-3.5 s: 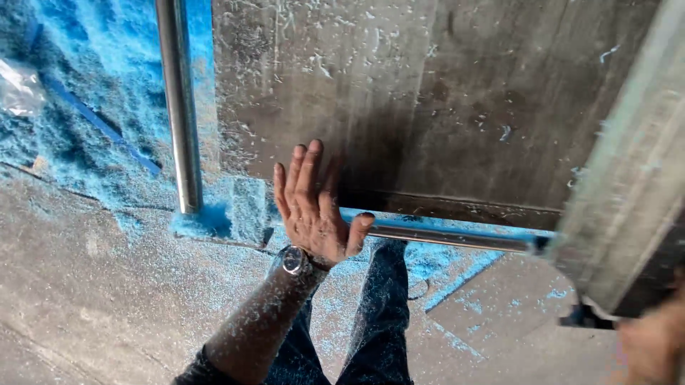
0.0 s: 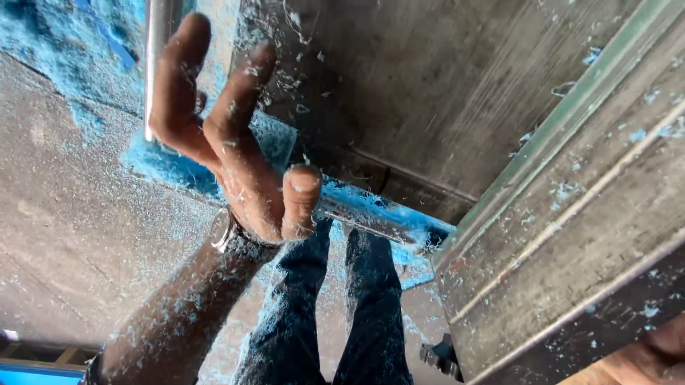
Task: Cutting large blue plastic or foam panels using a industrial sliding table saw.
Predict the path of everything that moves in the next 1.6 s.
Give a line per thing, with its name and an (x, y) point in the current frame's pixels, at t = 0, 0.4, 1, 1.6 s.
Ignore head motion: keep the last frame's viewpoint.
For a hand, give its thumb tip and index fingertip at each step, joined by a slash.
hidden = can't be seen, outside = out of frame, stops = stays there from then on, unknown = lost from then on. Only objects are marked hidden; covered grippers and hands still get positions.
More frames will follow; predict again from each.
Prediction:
long metal rip fence: hidden (587, 115) outside (604, 104)
left hand: (314, 181)/(259, 54) (288, 175)/(225, 65) (286, 95)/(255, 29) (367, 118)/(329, 42)

